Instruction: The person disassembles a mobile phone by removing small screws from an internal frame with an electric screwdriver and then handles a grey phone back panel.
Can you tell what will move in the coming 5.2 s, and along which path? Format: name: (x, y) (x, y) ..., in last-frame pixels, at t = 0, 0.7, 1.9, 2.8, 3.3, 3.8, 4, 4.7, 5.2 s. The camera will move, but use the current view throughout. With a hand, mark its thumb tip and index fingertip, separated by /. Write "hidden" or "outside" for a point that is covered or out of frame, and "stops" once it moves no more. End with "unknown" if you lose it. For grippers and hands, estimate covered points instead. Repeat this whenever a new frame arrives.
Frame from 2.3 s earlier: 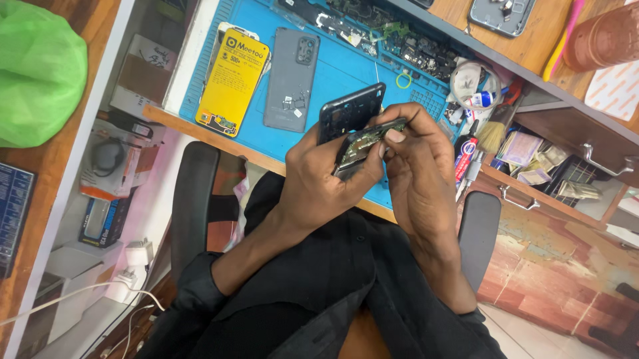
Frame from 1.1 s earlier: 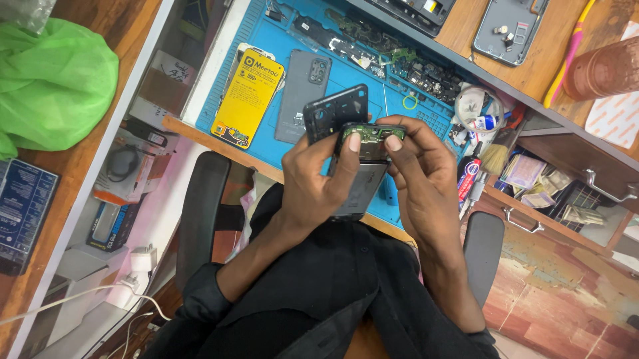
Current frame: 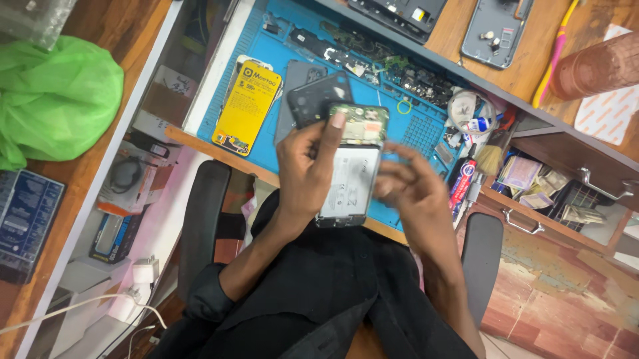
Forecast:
black phone mid-frame: (327, 118) (313, 147) (325, 151) (345, 149) (338, 143) (334, 126) (331, 120) (339, 91) (347, 98)
phone body with exposed circuit board: (350, 167) (565, 244) hidden hidden hidden hidden hidden hidden hidden
blue electric screwdriver: hidden (381, 167) (381, 167) (381, 167) (381, 167) (381, 167) (381, 167) (402, 198) (391, 198)
brown wooden drawer with metal handle: (525, 219) (525, 219) (525, 219) (525, 180) (529, 163) (490, 153) stops
left hand: (341, 117)/(353, 131) (332, 124)/(332, 154) (337, 140)/(343, 147) (303, 104)/(337, 76) (296, 94)/(340, 72) (295, 86)/(334, 60) (279, 85)/(319, 54) (347, 94)/(303, 41) (328, 105)/(335, 70)
right hand: (378, 181)/(385, 145) (577, 236)/(600, 237) (513, 164)/(530, 159) (531, 179)/(605, 179) (543, 178)/(585, 174) (379, 153)/(400, 131) (369, 142)/(383, 119) (365, 195)/(391, 151) (386, 172)/(373, 147)

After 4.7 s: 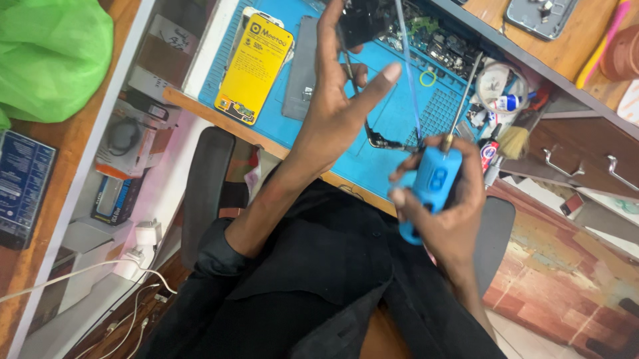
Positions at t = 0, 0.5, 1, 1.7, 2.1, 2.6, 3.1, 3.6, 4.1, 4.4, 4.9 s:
black phone mid-frame: (379, 70) (388, 79) (374, 81) (369, 85) (375, 90) (370, 95) (366, 91) (358, 89) (359, 91) (367, 94) (358, 91)
blue electric screwdriver: (430, 192) (417, 191) (417, 212) (413, 229) (411, 228) (408, 228) (403, 225) (404, 228) (405, 229) (405, 227) (409, 232)
left hand: (387, 74)/(343, 6) (367, 87)/(376, 45) (346, 77)/(369, 51) (343, 88)/(361, 41) (351, 102)/(372, 50) (357, 106)/(360, 45) (358, 107)/(356, 45) (343, 101)/(349, 41) (340, 101)/(354, 43) (346, 104)/(362, 53) (328, 100)/(358, 54)
right hand: (396, 189)/(428, 142) (420, 165)/(405, 135) (429, 200)/(405, 141) (410, 217)/(392, 169) (406, 214)/(392, 167) (405, 217)/(384, 173) (403, 211)/(381, 172) (399, 218)/(380, 173) (400, 217)/(383, 173) (402, 217)/(385, 172) (402, 223)/(387, 177)

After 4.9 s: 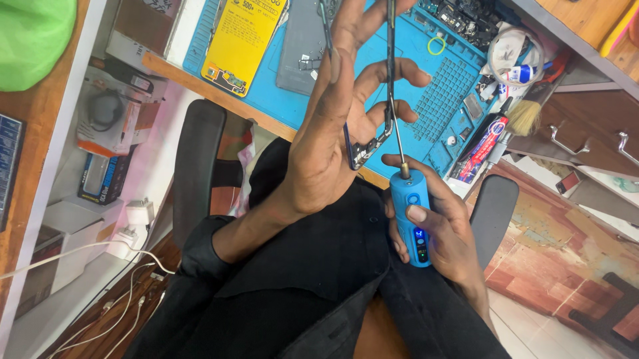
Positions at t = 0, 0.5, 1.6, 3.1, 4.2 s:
black phone mid-frame: (362, 62) (363, 64) (387, 67) (411, 66) (401, 85)
blue electric screwdriver: (411, 217) (413, 216) (440, 234) (444, 225) (431, 225)
left hand: (328, 73)/(363, 16) (323, 75)/(366, 18) (297, 29)/outside (324, 51)/(440, 85) (363, 111)/(374, 15)
right hand: (406, 211)/(391, 160) (408, 210)/(396, 157) (452, 245)/(429, 182) (452, 232)/(436, 166) (432, 220)/(412, 164)

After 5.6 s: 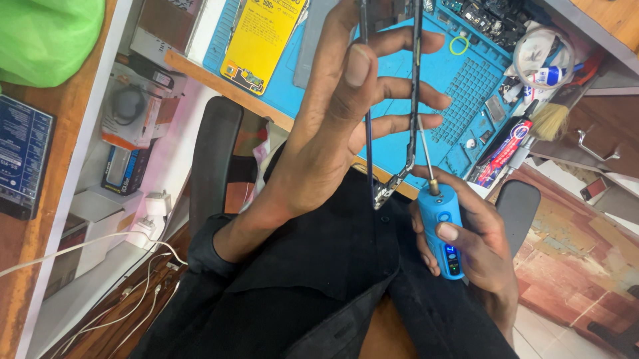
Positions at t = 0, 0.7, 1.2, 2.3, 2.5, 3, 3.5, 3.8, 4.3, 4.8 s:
black phone mid-frame: (391, 75) (397, 80) (401, 80) (383, 91) (385, 91) (388, 103) (397, 110) (385, 116) (370, 101) (373, 127)
blue electric screwdriver: (441, 230) (442, 231) (449, 229) (402, 205) (411, 209) (404, 213) (420, 210) (425, 210) (436, 200) (431, 190)
left hand: (352, 79)/(378, 9) (352, 84)/(403, 31) (354, 80)/(378, 6) (367, 68)/outside (374, 60)/(421, 6) (386, 65)/(429, 13) (391, 68)/(440, 31) (390, 85)/(431, 28) (370, 72)/(347, 34) (361, 70)/(408, 62)
right hand: (441, 227)/(420, 174) (437, 228)/(421, 177) (441, 229)/(431, 171) (379, 219)/(383, 155) (396, 224)/(392, 176) (390, 223)/(379, 179) (402, 212)/(396, 167) (409, 210)/(405, 166) (421, 184)/(426, 142) (411, 183)/(423, 146)

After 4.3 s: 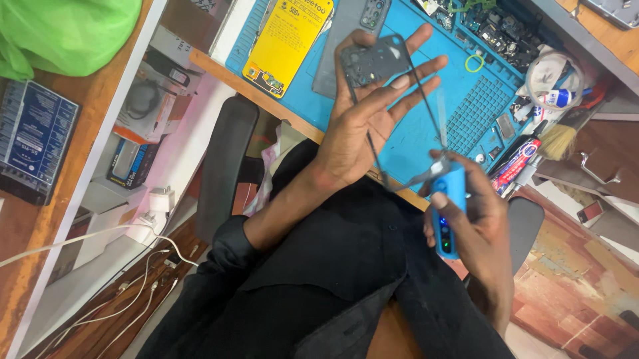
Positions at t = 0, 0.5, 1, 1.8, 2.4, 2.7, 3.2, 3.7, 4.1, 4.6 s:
black phone mid-frame: (392, 112) (392, 136) (383, 158) (386, 155) (397, 134) (396, 126) (396, 126) (394, 133) stops
blue electric screwdriver: (448, 211) (444, 201) (432, 195) (438, 195) (447, 168) (448, 171) (453, 175) (440, 181) (440, 181) (438, 186)
left hand: (395, 84)/(375, 47) (386, 81)/(430, 77) (409, 103)/(442, 114) (424, 109)/(441, 109) (426, 82)/(450, 67) (421, 75)/(442, 54) (428, 85)/(440, 59) (434, 96)/(442, 69) (430, 100)/(438, 73) (429, 97)/(437, 74)
right hand: (435, 195)/(442, 154) (424, 194)/(438, 158) (415, 188)/(419, 158) (420, 184)/(425, 154) (428, 165)/(438, 123) (427, 161)/(437, 120) (436, 158)/(443, 122) (425, 167)/(431, 131) (424, 166)/(431, 131) (422, 172)/(427, 138)

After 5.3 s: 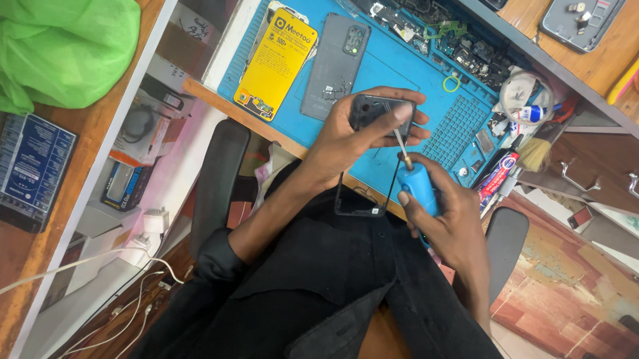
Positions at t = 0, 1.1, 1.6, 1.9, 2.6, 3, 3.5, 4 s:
black phone mid-frame: (372, 156) (358, 180) (357, 183) (362, 185) (401, 125) (357, 91) (395, 104) (397, 119)
blue electric screwdriver: (419, 197) (413, 203) (416, 207) (471, 210) (458, 167) (420, 188) (403, 217) (406, 218)
left hand: (403, 114)/(420, 101) (355, 82)/(385, 150) (373, 94)/(405, 154) (387, 118)/(428, 136) (407, 171)/(417, 93) (392, 105)/(407, 57) (367, 62)/(431, 58) (376, 73)/(439, 90)
right hand: (401, 197)/(404, 161) (397, 216)/(401, 181) (402, 221)/(402, 184) (444, 209)/(444, 177) (450, 153)/(458, 122) (397, 172)/(409, 142) (390, 220)/(375, 188) (389, 213)/(383, 193)

